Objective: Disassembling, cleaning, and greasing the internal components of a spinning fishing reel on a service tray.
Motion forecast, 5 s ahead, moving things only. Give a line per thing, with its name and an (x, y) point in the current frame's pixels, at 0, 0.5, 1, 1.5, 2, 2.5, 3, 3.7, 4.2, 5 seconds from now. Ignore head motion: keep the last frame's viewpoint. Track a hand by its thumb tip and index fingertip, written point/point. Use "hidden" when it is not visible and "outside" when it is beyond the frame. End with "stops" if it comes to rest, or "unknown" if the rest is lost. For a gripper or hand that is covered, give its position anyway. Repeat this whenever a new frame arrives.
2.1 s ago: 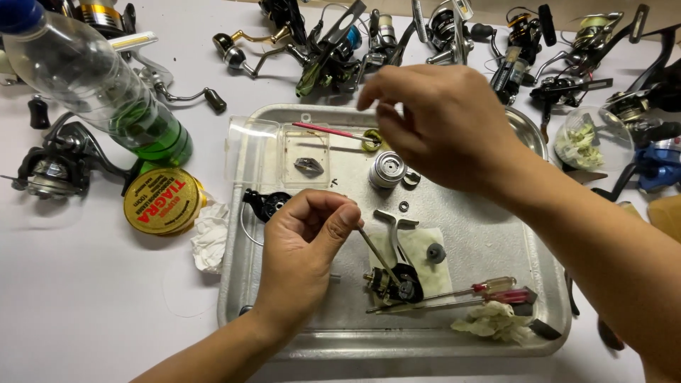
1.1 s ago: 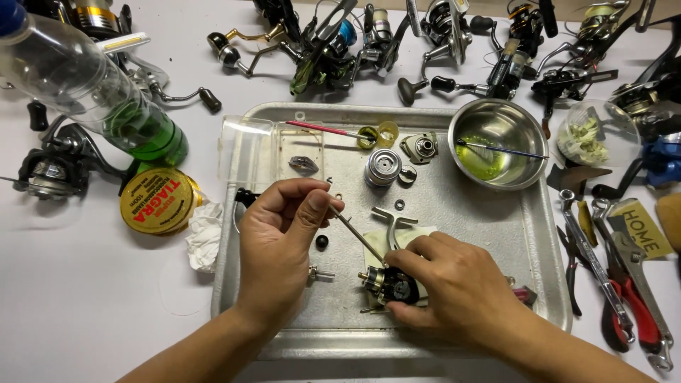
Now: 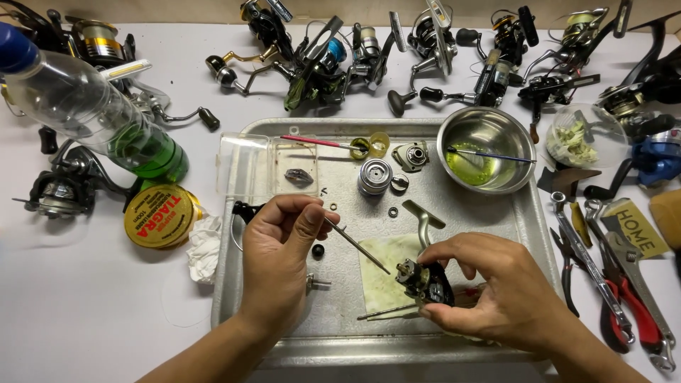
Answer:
thin metal main shaft: (355, 245) (356, 240) (359, 242) (367, 244) (367, 247) (366, 247) (372, 252) (379, 258) stops
left hand: (318, 210)/(318, 206) (313, 206)/(316, 203) (318, 210)/(321, 206) (326, 217)/(329, 212) (324, 218)/(326, 214) (329, 224)/(333, 219) (341, 233)/(342, 228) (359, 245)/(356, 237) (360, 245)/(359, 239) (354, 240)/(354, 239)
right hand: (427, 310)/(422, 263) (423, 313)/(418, 264) (420, 313)/(416, 264) (417, 300)/(422, 260) (417, 296)/(426, 258) (418, 298)/(426, 257) (417, 297)/(427, 256) (414, 299)/(428, 257) stops

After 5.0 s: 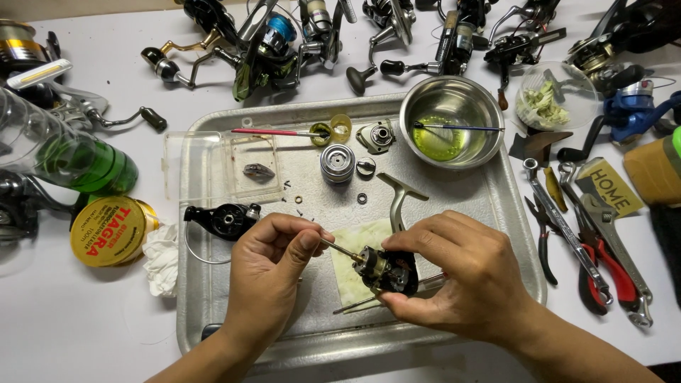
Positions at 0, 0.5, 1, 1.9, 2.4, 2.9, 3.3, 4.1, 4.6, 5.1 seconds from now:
thin metal main shaft: (340, 249) (341, 248) (340, 247) (329, 245) (321, 254) (320, 257) (319, 256) (319, 251) (333, 237) (329, 242)
left hand: (314, 235)/(317, 232) (315, 233)/(319, 230) (316, 234)/(321, 227) (369, 311)/(363, 253) (368, 304)/(358, 261) (371, 307)/(356, 264) (371, 304)/(357, 263) (368, 302)/(355, 259) (311, 237)/(331, 226) (314, 239)/(320, 234)
right hand: (380, 288)/(389, 243) (379, 288)/(390, 243) (379, 288)/(388, 244) (372, 291)/(388, 248) (379, 308)/(381, 252) (397, 286)/(381, 252) (393, 283)/(382, 251) (385, 294)/(381, 252) (386, 277)/(393, 236) (385, 283)/(391, 240)

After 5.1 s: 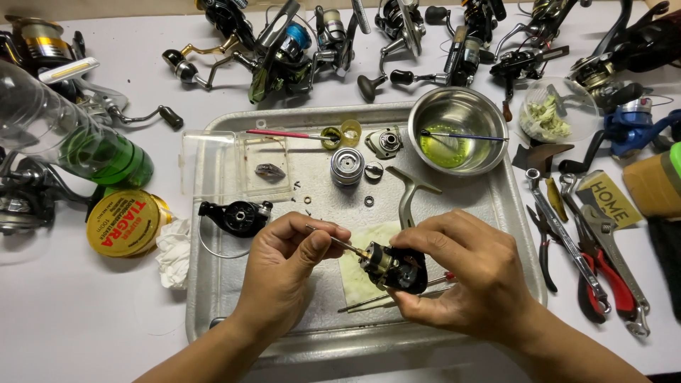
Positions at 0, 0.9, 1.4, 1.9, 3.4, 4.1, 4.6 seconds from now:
black reel body with silver foot: (399, 267) (396, 265) (392, 267) (392, 267) (371, 266) (285, 192) (265, 188)
thin metal main shaft: (338, 240) (340, 240) (337, 242) (338, 242) (321, 234) (199, 176) (193, 174)
left hand: (325, 237)/(330, 233) (336, 241)/(331, 245) (342, 240)/(332, 252) (345, 242)/(336, 253) (354, 265)/(347, 246) (252, 208)/(240, 187) (242, 194)/(233, 184)
right hand: (391, 282)/(399, 240) (388, 278)/(394, 241) (383, 282)/(390, 241) (384, 280)/(391, 241) (355, 278)/(372, 244) (479, 215)/(454, 236) (326, 223)/(329, 226)

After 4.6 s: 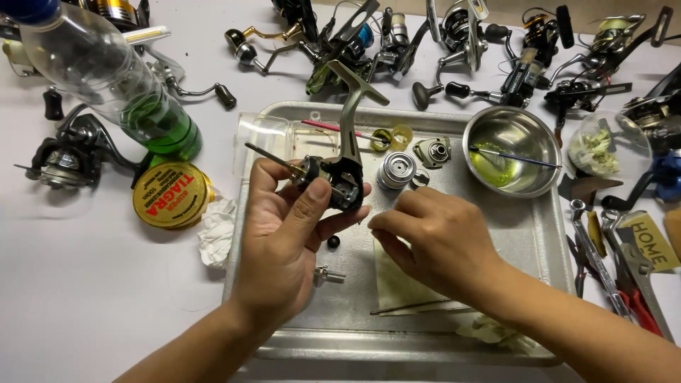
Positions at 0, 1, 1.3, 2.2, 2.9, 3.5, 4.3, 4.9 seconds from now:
black reel body with silver foot: (339, 183) (340, 185) (345, 188) (367, 207) (401, 237) (407, 240) (400, 242) (394, 239)
thin metal main shaft: (272, 159) (272, 159) (279, 163) (309, 176) (358, 205) (370, 217) (362, 204) (352, 199)
long red-handled screwdriver: (426, 304) (426, 304) (426, 304) (426, 304) (426, 304) (426, 304) (426, 304) (455, 299)
tiny screw: hidden hidden hidden (426, 254) (404, 263) (408, 261) (404, 260) hidden
left hand: (320, 185)/(305, 173) (317, 187)/(307, 177) (323, 190)/(314, 178) (350, 206)/(341, 193) (391, 243)/(369, 235) (404, 255)/(382, 242) (392, 241)/(371, 236) (381, 231)/(363, 225)
right hand: (377, 225)/(379, 228) (349, 202)/(364, 209) (342, 209)/(337, 203) (426, 253)/(428, 258) (411, 265)/(411, 258) (410, 266)/(410, 259) (407, 268)/(409, 260) (503, 280)/(506, 277)

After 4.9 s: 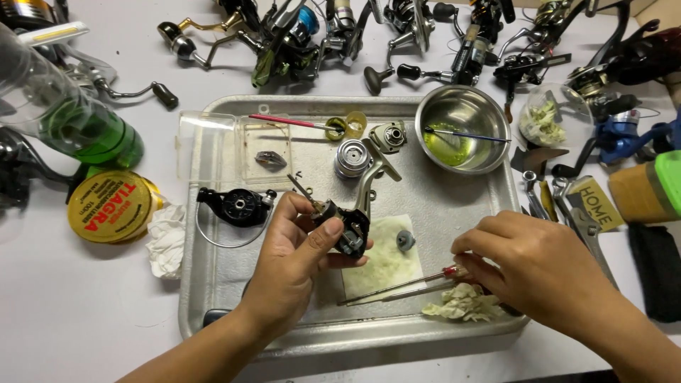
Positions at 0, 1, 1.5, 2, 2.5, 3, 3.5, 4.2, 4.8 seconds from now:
black reel body with silver foot: (349, 229) (345, 222) (342, 219) (343, 220) (343, 222) (344, 221) (342, 218) stops
long red-handled screwdriver: (420, 280) (417, 282) (450, 292) (465, 270) (461, 268) (460, 269) (451, 280) (449, 268) (452, 264)
right hand: (462, 257)/(464, 253) (463, 274)/(459, 262) (517, 293)/(508, 265) (530, 281)/(529, 258) (523, 276)/(521, 253) (521, 284)/(519, 255) (518, 289)/(502, 275) (500, 285)/(509, 247) (489, 289)/(516, 241)

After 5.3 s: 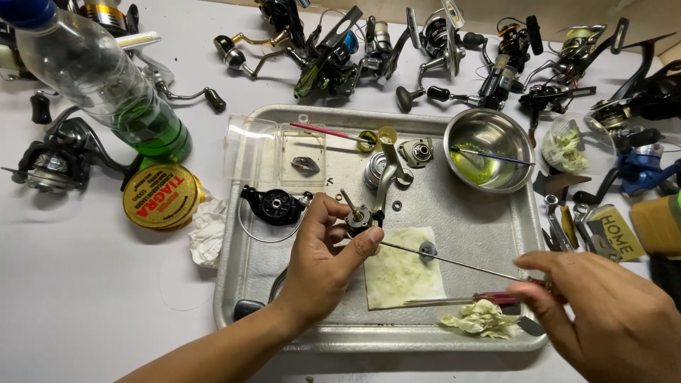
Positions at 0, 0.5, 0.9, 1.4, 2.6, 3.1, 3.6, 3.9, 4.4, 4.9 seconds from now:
black reel body with silver foot: (372, 219) (372, 220) (372, 221) (374, 222) (374, 221) (370, 218) (354, 212) (310, 187) (276, 169) (284, 171)
thin metal main shaft: (349, 202) (350, 202) (350, 204) (353, 205) (358, 211) (353, 207) (309, 190) (240, 168) (197, 156) (211, 155)
long red-handled screwdriver: (482, 269) (478, 274) (478, 274) (475, 271) (465, 273) (462, 267) (443, 308) (441, 299) stops
red-handled grease brush: (329, 131) (329, 131) (329, 131) (329, 131) (329, 131) (329, 131) (329, 131) (329, 131) (322, 130) (339, 80)
left hand: (376, 235)/(351, 226) (376, 236)/(352, 226) (377, 236)/(351, 227) (378, 238)/(353, 227) (380, 239)/(354, 231) (376, 234)/(350, 224) (345, 218)/(330, 210) (290, 193)/(273, 187) (250, 175)/(235, 178) (260, 174)/(246, 177)
right hand: (514, 291)/(520, 261) (520, 291)/(523, 291) (501, 305)/(512, 268) (511, 292)/(518, 277) (490, 299)/(486, 270) (496, 296)/(485, 264) (463, 311)/(462, 303) (457, 283)/(454, 269) (338, 134)/(346, 130) (344, 100)/(343, 96)

